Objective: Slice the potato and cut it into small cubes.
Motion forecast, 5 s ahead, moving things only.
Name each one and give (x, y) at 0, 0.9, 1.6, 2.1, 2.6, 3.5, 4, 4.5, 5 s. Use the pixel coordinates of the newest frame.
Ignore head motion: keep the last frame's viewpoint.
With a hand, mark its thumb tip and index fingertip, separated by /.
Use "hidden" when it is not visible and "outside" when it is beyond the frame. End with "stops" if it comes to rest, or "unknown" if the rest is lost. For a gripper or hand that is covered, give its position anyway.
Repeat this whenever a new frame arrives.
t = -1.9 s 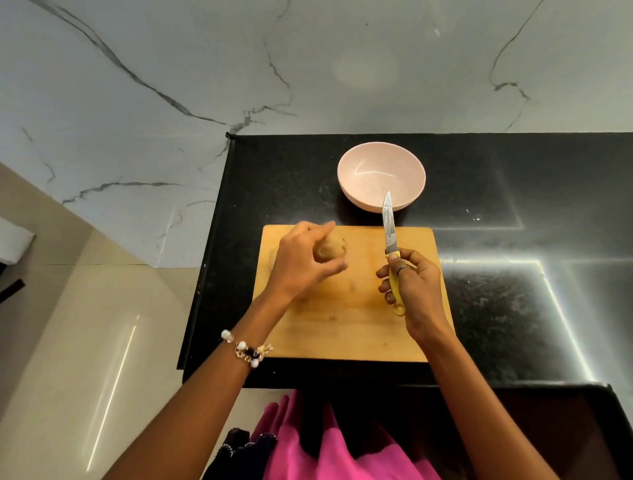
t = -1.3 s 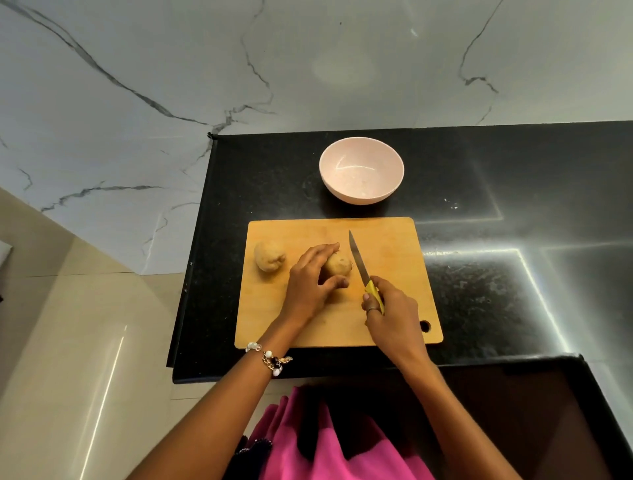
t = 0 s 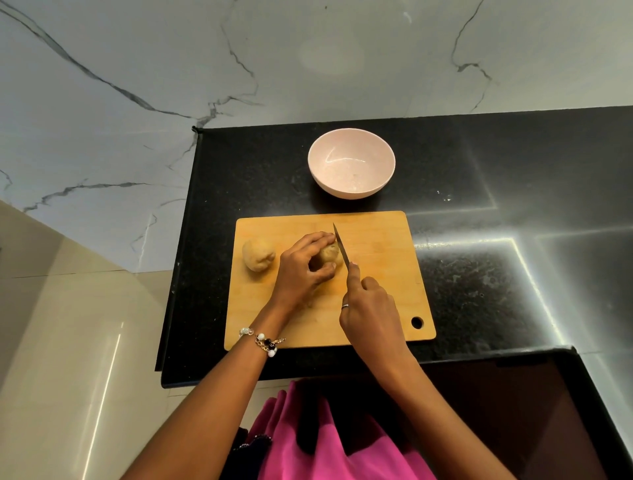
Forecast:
yellow-handled knife: (346, 259) (343, 268) (382, 258) (347, 265) (336, 251) (374, 254) (340, 258) (330, 247) (337, 274)
right hand: (355, 301)/(355, 265) (353, 337)/(352, 293) (392, 282)/(394, 251) (354, 290)/(355, 258) (347, 283)/(349, 246) (381, 274)/(382, 247) (350, 293)/(352, 252) (342, 275)/(340, 237) (355, 340)/(350, 297)

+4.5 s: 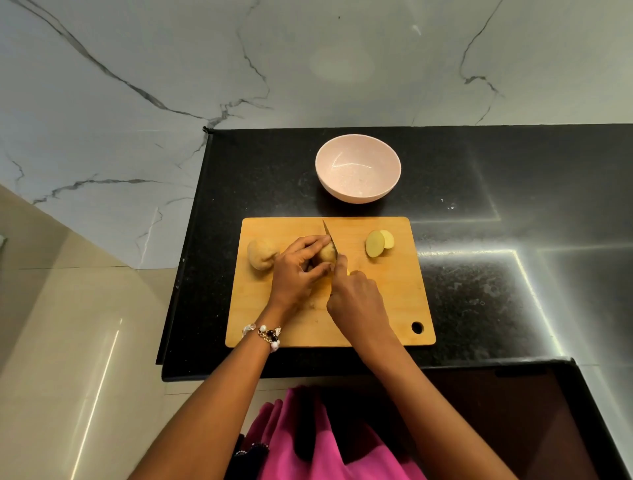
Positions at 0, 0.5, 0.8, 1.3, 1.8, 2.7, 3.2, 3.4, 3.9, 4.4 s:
yellow-handled knife: (334, 248) (339, 276) (349, 260) (344, 259) (330, 246) (353, 265) (337, 258) (332, 252) (327, 256) (345, 259)
right hand: (345, 276)/(344, 239) (355, 342)/(351, 299) (362, 291)/(362, 254) (350, 282)/(353, 251) (343, 274)/(340, 238) (366, 297)/(369, 259) (346, 289)/(349, 252) (342, 285)/(342, 245) (341, 297)/(341, 264) (359, 292)/(358, 256)

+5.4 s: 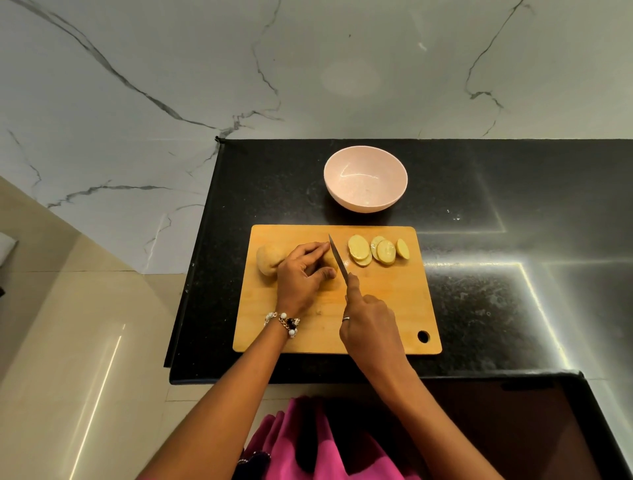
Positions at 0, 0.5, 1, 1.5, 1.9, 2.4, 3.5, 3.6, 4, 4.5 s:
yellow-handled knife: (341, 265) (335, 256) (336, 279) (344, 281) (342, 279) (363, 274) (355, 276) (354, 276) (345, 271) (336, 264)
right hand: (352, 303)/(354, 263) (345, 284)/(345, 248) (343, 344)/(343, 303) (363, 314)/(357, 274) (355, 310)/(352, 272) (374, 292)/(373, 270) (366, 294)/(365, 273) (362, 296)/(363, 274) (350, 292)/(355, 267) (342, 296)/(344, 266)

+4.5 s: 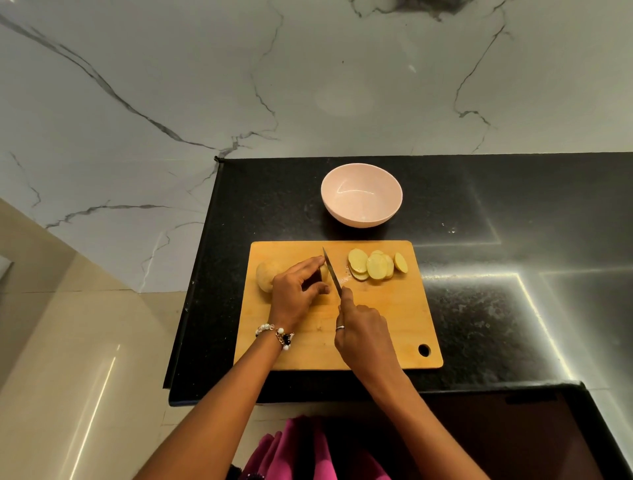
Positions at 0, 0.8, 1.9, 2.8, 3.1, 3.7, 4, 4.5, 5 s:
yellow-handled knife: (335, 279) (333, 279) (355, 283) (335, 277) (329, 269) (333, 293) (335, 289) (348, 279) (335, 279)
right hand: (342, 311)/(344, 281) (342, 306)/(339, 271) (365, 311)/(368, 284) (345, 305)/(346, 272) (341, 296)/(339, 262) (350, 327)/(344, 293) (351, 317)/(350, 282) (358, 303)/(359, 279) (345, 305)/(346, 275)

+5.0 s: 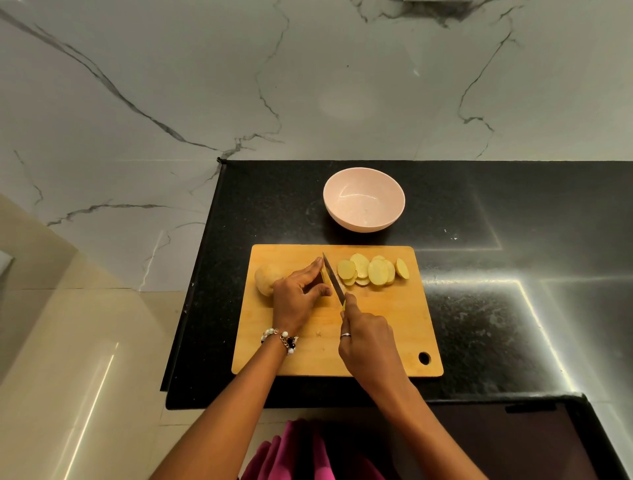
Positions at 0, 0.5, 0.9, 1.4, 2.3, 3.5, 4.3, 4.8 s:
yellow-handled knife: (336, 285) (335, 283) (329, 272) (330, 279) (327, 278) (359, 286) (337, 312) (334, 311)
light brown potato: (324, 276) (325, 277) (324, 276) (325, 277) (324, 276) (329, 294) (322, 303) (321, 302)
left hand: (331, 286)/(319, 259) (329, 285)/(318, 259) (326, 284)/(319, 259) (326, 284)/(320, 259) (324, 285)/(318, 261) (337, 305)/(337, 270) (332, 311)/(317, 266) (329, 313)/(314, 268)
right hand: (345, 311)/(347, 281) (347, 315)/(349, 278) (342, 304)/(342, 268) (343, 308)/(341, 272) (341, 303)/(336, 274) (370, 310)/(371, 288) (347, 367)/(349, 332) (345, 388)/(347, 335)

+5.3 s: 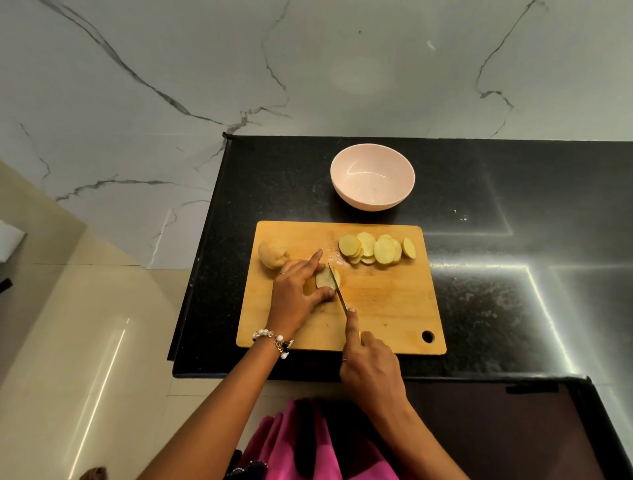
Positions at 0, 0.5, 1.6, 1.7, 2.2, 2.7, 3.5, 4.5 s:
yellow-handled knife: (340, 296) (347, 289) (336, 296) (333, 291) (330, 288) (335, 305) (325, 288) (368, 294)
left hand: (335, 289)/(318, 247) (331, 289)/(316, 246) (327, 291)/(313, 247) (325, 289)/(310, 247) (325, 287)/(311, 247) (326, 287)/(310, 249) (320, 283)/(302, 247) (341, 276)/(320, 264)
right hand: (351, 377)/(355, 325) (354, 339)/(357, 306) (346, 330)/(349, 287) (345, 324)/(345, 282) (340, 324)/(342, 283) (347, 350)/(346, 305) (336, 321)/(335, 282) (380, 317)/(378, 292)

